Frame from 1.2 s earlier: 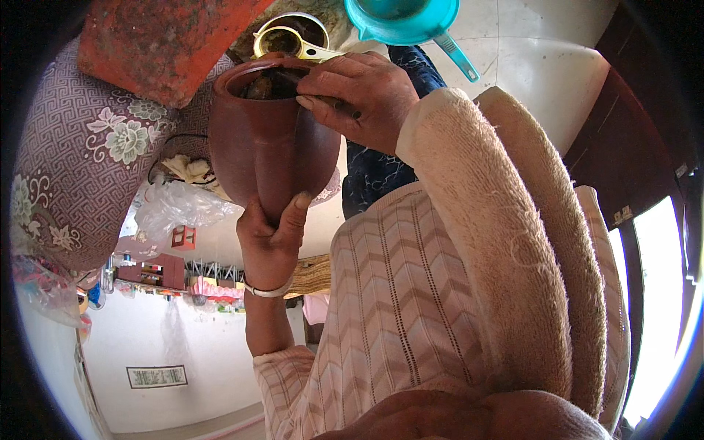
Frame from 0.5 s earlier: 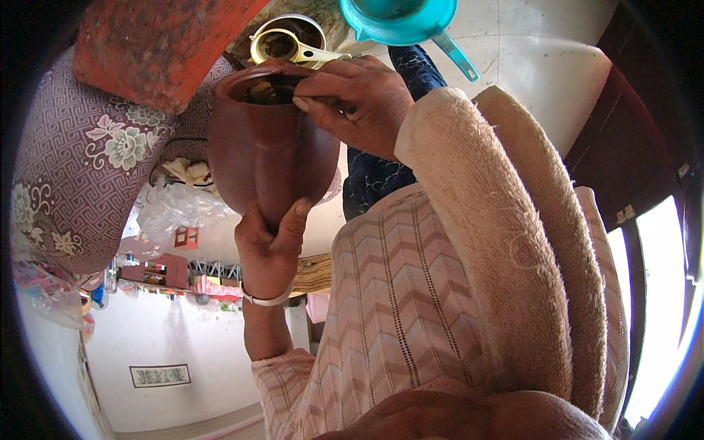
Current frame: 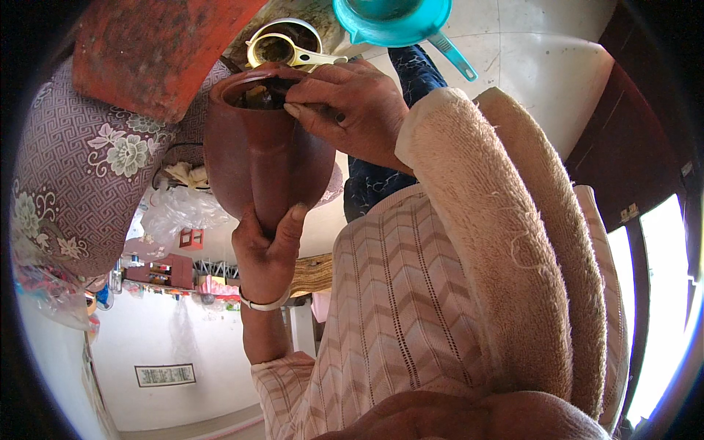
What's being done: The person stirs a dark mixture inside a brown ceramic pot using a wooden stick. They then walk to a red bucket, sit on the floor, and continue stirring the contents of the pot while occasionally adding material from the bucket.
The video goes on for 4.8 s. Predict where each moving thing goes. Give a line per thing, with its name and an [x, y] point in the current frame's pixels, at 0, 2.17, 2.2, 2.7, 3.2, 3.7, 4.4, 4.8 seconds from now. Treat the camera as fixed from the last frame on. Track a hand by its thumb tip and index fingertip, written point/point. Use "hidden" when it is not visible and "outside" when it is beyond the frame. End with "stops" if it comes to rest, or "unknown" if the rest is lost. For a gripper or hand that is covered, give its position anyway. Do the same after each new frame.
left hand: [300, 206]/[285, 207] [299, 212]/[283, 219] [299, 213]/[283, 219] [297, 213]/[281, 220] [297, 212]/[280, 208] [298, 213]/[283, 214] [299, 209]/[282, 214] unknown

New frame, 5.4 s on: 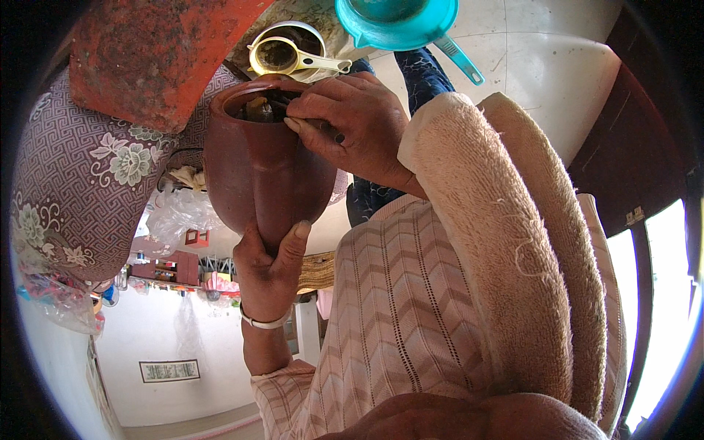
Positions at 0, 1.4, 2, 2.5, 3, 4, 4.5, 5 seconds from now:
brown ceramic pot: [268, 152] [274, 148] [274, 145] [276, 145] [276, 148] [285, 166] [282, 194] [228, 249]
dark wooden chopsticks: [303, 115] [308, 112] [311, 108] [311, 109] [309, 112] [309, 169] [300, 242] [304, 420]
left hand: [301, 225]/[286, 225] [306, 222]/[289, 229] [308, 217]/[289, 214] [309, 216]/[290, 214] [308, 218]/[291, 222] [322, 237]/[313, 238] [316, 258]/[309, 254] [296, 322]/[286, 317]
right hand: [298, 129]/[296, 118] [302, 125]/[300, 111] [307, 124]/[304, 112] [305, 121]/[303, 107] [306, 125]/[301, 114] [324, 194]/[306, 184] [323, 260]/[300, 259] [351, 419]/[322, 432]

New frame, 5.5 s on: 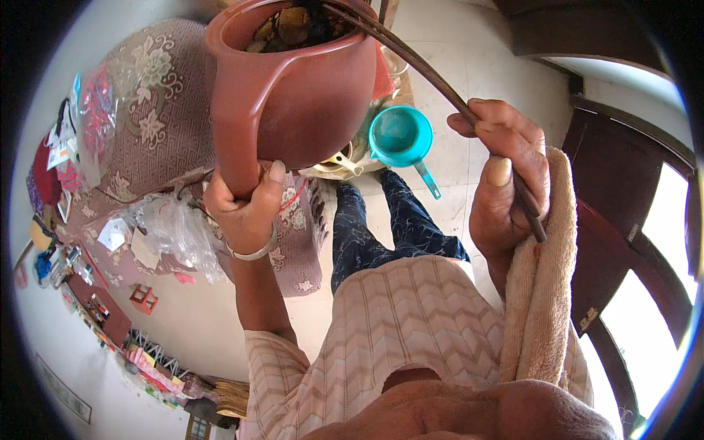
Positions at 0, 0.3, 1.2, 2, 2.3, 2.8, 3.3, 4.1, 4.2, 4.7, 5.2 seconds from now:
brown ceramic pot: [295, 79] [328, 14] [296, 78] [279, 95] [284, 93] [288, 92] [289, 89] [276, 139] stops
dark wooden chopsticks: [460, 106] [491, 44] [398, 66] [249, 100] [242, 116] [247, 117] [212, 185] [375, 94] [368, 100] [354, 130] [354, 130]
left hand: [276, 167]/[263, 175] [290, 112]/[276, 119] [270, 167]/[254, 148] [275, 161]/[259, 147] [276, 160]/[261, 146] [278, 158]/[261, 143] [271, 144]/[254, 129] [246, 172]/[227, 157] [217, 178]/[207, 165] [161, 115]/[151, 103] [160, 113]/[149, 100]
right hand: [490, 173]/[473, 128] [510, 120]/[496, 89] [424, 149]/[420, 101] [300, 88]/[292, 69] [313, 87]/[310, 76] [302, 92]/[302, 80] [318, 176]/[308, 146] [385, 136]/[370, 114] [376, 125]/[359, 105] [392, 136]/[372, 114] [356, 168]/[368, 163]

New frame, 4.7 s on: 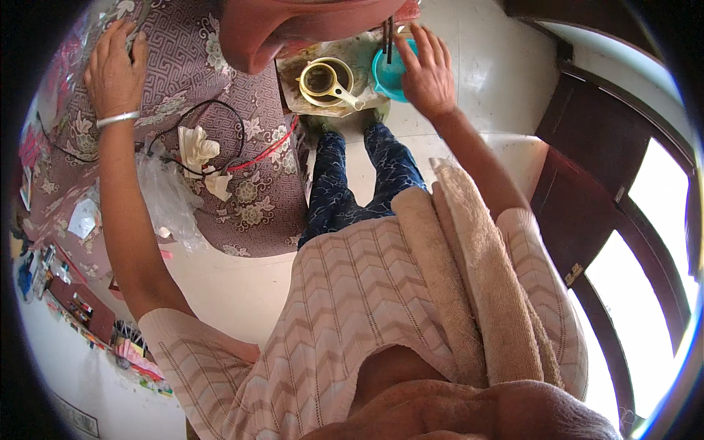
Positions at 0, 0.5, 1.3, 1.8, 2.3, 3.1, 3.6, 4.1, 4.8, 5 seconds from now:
small yellow strainer: [321, 80] [321, 80] [331, 86] [338, 113] outside hidden hidden [534, 37] outside outside
left hand: [140, 33]/[130, 22] [138, 33]/[127, 22] [134, 32]/[119, 23] [140, 32]/[116, 29] [138, 28]/[126, 21] [144, 26]/[115, 25] [141, 29]/[120, 30] stops
right hand: [412, 63]/[395, 36] [351, 106]/[363, 103] [366, 114]/[359, 119] [405, 140]/[390, 141] [469, 45]/[458, 4] [446, 35]/outside [442, 29]/outside [514, 52]/[532, 28] [490, 83]/[504, 53] [491, 84]/[501, 52]

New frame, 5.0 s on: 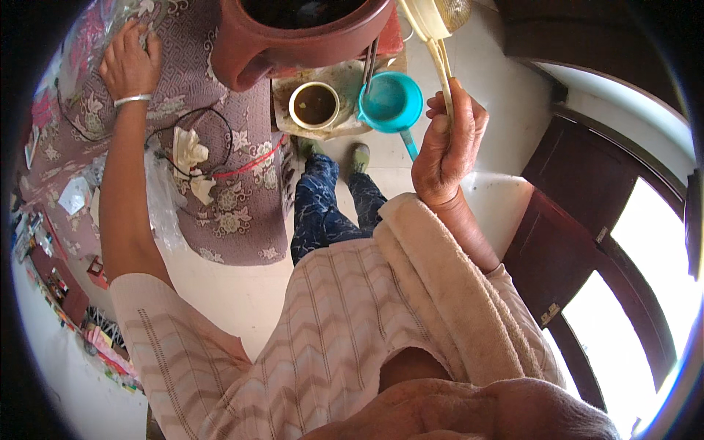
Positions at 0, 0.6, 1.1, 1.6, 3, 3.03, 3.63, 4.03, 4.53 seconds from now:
brown ceramic pot: [299, 31] [299, 31] [299, 31] [299, 31] [299, 31] [299, 31] [313, 55] [273, 305] [295, 349]
dark wooden chopsticks: [370, 64] [370, 64] [370, 64] [370, 64] [430, 88] [439, 105] hidden hidden hidden
small yellow strainer: [436, 14] [310, 110] [308, 101] stops
left hand: [150, 31]/[140, 24] [150, 33]/[137, 26] [147, 35]/[136, 28] [145, 37]/[135, 29] [216, 56]/[200, 42] [233, 64]/[216, 48] [292, 96]/[278, 84] [285, 311]/[276, 311] [316, 345]/[315, 346]
right hand: [442, 113]/[452, 81] [350, 152]/[340, 134] [343, 136]/[330, 118] [342, 140]/[333, 121] [417, 116]/[414, 99] [425, 130]/[423, 115] [453, 236]/[457, 236] [474, 223]/[479, 222] [431, 198]/[437, 190]

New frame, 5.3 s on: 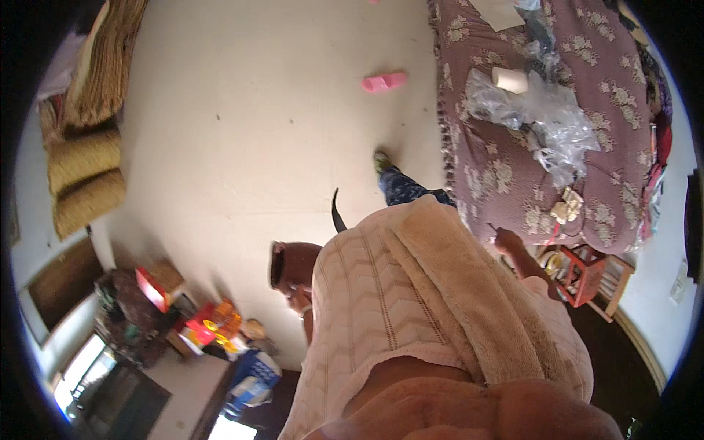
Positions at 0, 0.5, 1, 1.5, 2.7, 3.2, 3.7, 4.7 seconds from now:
brown ceramic pot: [295, 267] [253, 190] [198, 109] [167, 61] outside outside outside outside
dark wooden chopsticks: [497, 231] [479, 81] [405, 44] [351, 6] outside outside outside outside
left hand: [297, 284]/[294, 285] [249, 199]/[247, 201] [206, 122]/[204, 124] [169, 66]/[167, 68] outside outside outside outside
right hand: [499, 235]/[500, 233] [471, 76]/[472, 72] [380, 23]/[387, 24] outside outside outside outside outside

